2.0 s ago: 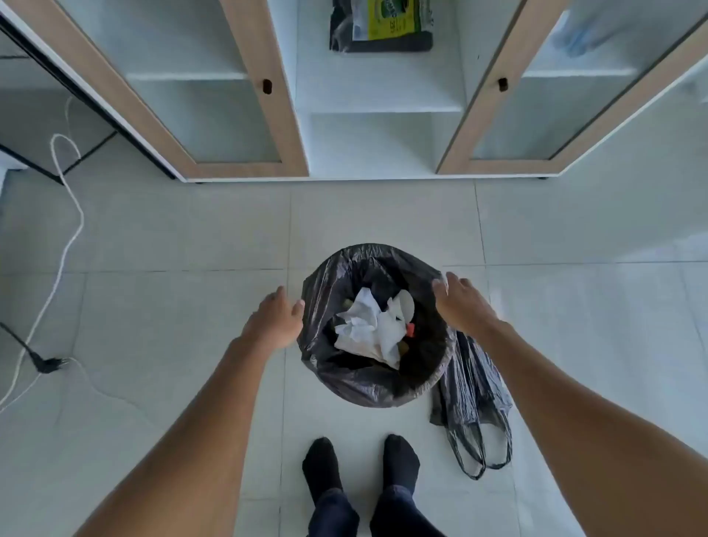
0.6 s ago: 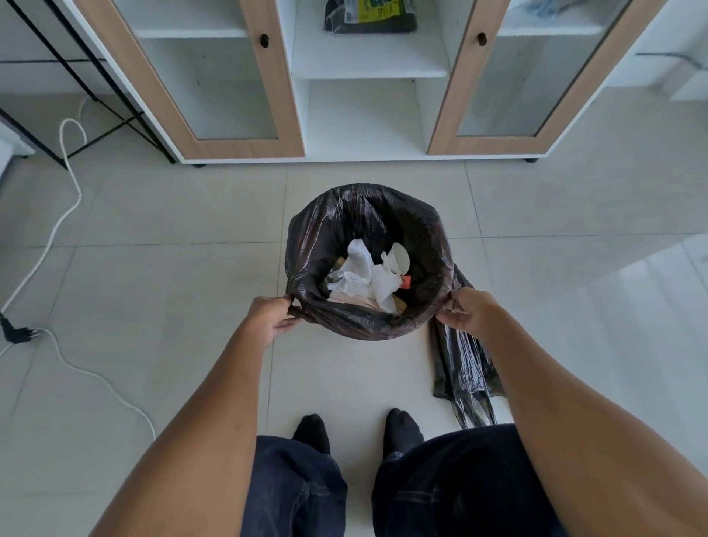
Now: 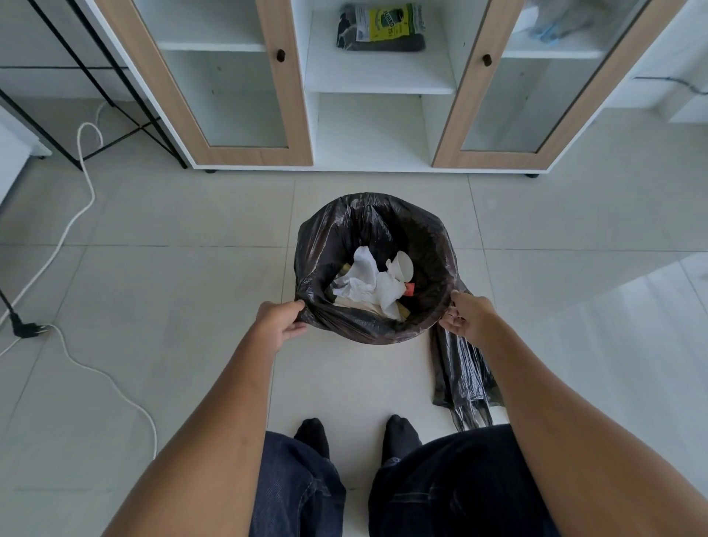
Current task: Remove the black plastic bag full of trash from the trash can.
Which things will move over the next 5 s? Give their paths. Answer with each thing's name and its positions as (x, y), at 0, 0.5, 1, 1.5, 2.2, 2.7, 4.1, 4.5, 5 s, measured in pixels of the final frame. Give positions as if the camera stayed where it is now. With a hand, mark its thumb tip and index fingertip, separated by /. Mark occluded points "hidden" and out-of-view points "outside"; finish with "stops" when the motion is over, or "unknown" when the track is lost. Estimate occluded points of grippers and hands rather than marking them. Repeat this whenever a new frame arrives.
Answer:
black plastic bag filled with trash: (375, 269) (375, 268) (368, 268) (366, 266) stops
left hand: (303, 305)/(298, 309) (299, 301)/(296, 311) (291, 285)/(294, 303) (294, 298)/(286, 303) (292, 293)/(291, 301) (312, 293)/(304, 305) (294, 294)/(293, 302) stops
right hand: (450, 296)/(448, 302) (453, 295)/(457, 296) (439, 295)/(442, 305) (440, 302)/(443, 308) (437, 301)/(438, 302) (437, 300)/(436, 303) (317, 327)/(341, 328) (310, 317)/(339, 327) (302, 306)/(328, 319)

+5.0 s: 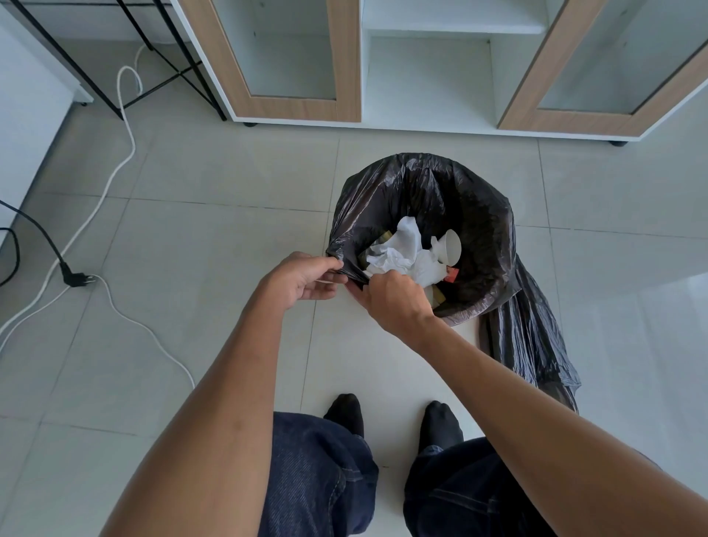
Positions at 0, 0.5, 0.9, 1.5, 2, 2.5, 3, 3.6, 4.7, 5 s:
black plastic bag filled with trash: (424, 237) (424, 237) (424, 237) (425, 238) (426, 235) (426, 233) (425, 233) (422, 234) (426, 209) (434, 226)
left hand: (342, 265)/(341, 269) (344, 266)/(339, 271) (344, 267)/(341, 271) (341, 266)/(339, 271) (340, 264)/(339, 268) (331, 264)/(330, 271) (316, 230)/(318, 236) (330, 199)/(328, 210) (332, 129)/(337, 139) (371, 162)/(372, 176)
right hand: (351, 280)/(379, 296) (362, 281)/(374, 295) (373, 282)/(380, 296) (400, 298)/(392, 306) (475, 314)/(472, 314) (497, 257)/(489, 264) (521, 226)/(520, 229) (536, 155)/(528, 156) (546, 133)/(540, 93) (567, 115)/(541, 130)

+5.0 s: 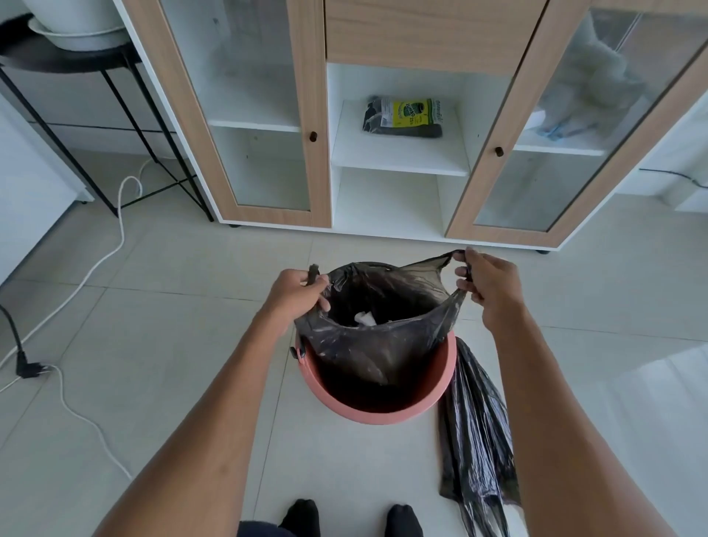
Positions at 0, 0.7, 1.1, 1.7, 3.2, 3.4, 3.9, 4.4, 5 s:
black plastic bag filled with trash: (378, 328) (377, 351) (380, 356) (377, 350) (383, 344) (386, 342) (385, 334) (389, 331) (378, 328)
left hand: (327, 275)/(328, 285) (309, 306)/(312, 320) (283, 255)/(297, 273) (277, 248)/(301, 262) (345, 266)/(324, 224) (336, 257)/(328, 236) (308, 262)/(291, 234) (335, 263)/(344, 283) (312, 233)/(326, 247)
right hand: (469, 249)/(454, 257) (492, 301)/(480, 317) (489, 266)/(478, 281) (502, 251)/(487, 258) (458, 240)/(465, 198) (460, 244)/(475, 202) (461, 244)/(495, 209) (464, 236)/(472, 218) (464, 229)/(442, 236)

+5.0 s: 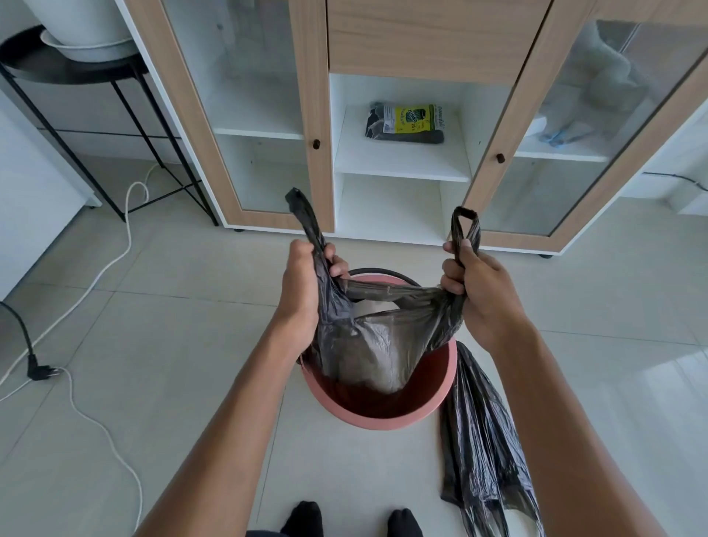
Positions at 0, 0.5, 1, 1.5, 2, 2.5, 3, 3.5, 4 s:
black plastic bag filled with trash: (379, 338) (372, 338) (371, 349) (376, 357) (375, 357) (377, 357) (378, 350) (373, 350) (370, 350)
left hand: (315, 244)/(329, 258) (310, 233)/(326, 253) (339, 259)/(350, 264) (350, 272)/(350, 284) (371, 286)/(367, 298) (362, 272)/(366, 297) (371, 262)/(367, 293) (365, 298)/(358, 289) (357, 304)/(361, 299)
right hand: (464, 240)/(442, 247) (454, 237)/(432, 227) (433, 263)/(415, 250) (424, 277)/(400, 278) (408, 247)/(402, 270) (409, 257)/(399, 272) (403, 275)/(391, 265) (403, 279)/(393, 268) (401, 283)/(392, 271)

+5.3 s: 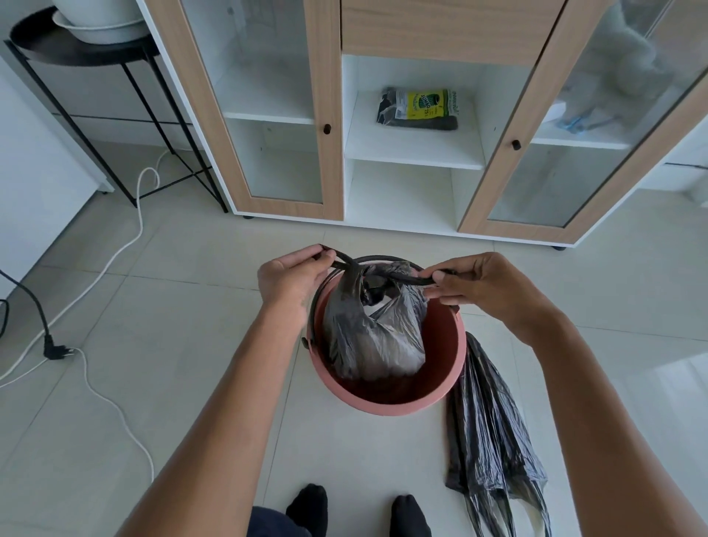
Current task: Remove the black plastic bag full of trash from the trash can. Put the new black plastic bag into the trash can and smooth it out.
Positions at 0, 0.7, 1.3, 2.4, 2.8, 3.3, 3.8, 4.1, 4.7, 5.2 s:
black plastic bag filled with trash: (375, 324) (376, 313) (306, 268) (237, 372) (260, 373) stops
empty black plastic bag: (490, 423) (490, 423) (490, 423) (490, 423) (490, 423) (490, 423) (491, 424) (485, 413) (559, 444) (698, 486)
left hand: (337, 258)/(325, 251) (294, 265)/(283, 257) (155, 198)/(134, 184) (145, 346)/(152, 346) (206, 360)/(213, 360) (433, 358)/(426, 366) (484, 483)/(455, 466) (462, 472)/(466, 475) (538, 422)/(539, 443) (555, 368)/(551, 371)
right hand: (435, 278)/(422, 275) (496, 274)/(483, 274) (410, 186)/(395, 177) (247, 320)/(252, 315) (332, 312)/(331, 305) (561, 401)/(559, 406) (533, 513)/(548, 505) (534, 496)/(532, 502) (616, 445)/(597, 456) outside

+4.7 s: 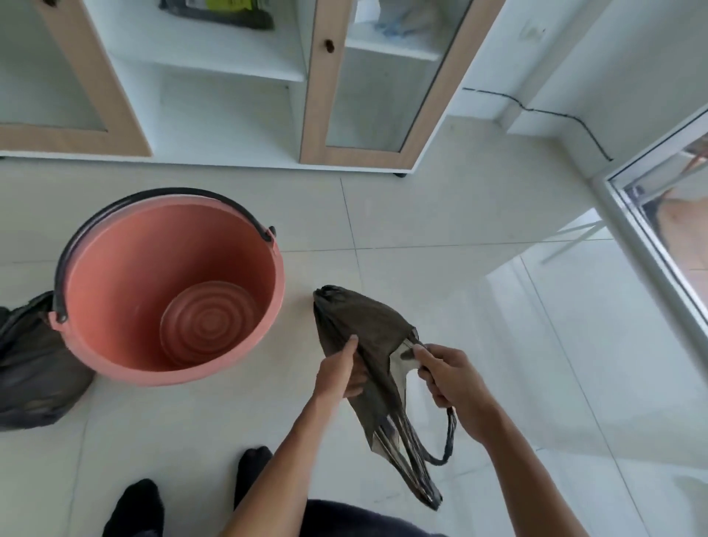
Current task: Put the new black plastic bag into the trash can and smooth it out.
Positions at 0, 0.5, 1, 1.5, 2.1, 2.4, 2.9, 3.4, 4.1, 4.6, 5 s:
empty black plastic bag: (371, 360) (450, 377) hidden hidden (14, 281) (27, 312) (78, 294) (153, 257) (164, 254) stops
left hand: (364, 343)/(366, 363) (348, 284)/(350, 289) outside outside outside outside outside (57, 196)/(57, 219) (93, 238)/(81, 255) (48, 286)/(44, 301) (42, 292)/(10, 290)
right hand: (417, 347)/(404, 361) (514, 314)/(508, 338) (418, 101)/(441, 103) (227, 80)/(216, 95) (263, 201)/(256, 204) (264, 193)/(271, 206) (258, 184)/(252, 187) (235, 206)/(241, 205) (275, 224)/(272, 224) (295, 255)/(287, 245) (288, 266)/(302, 267)

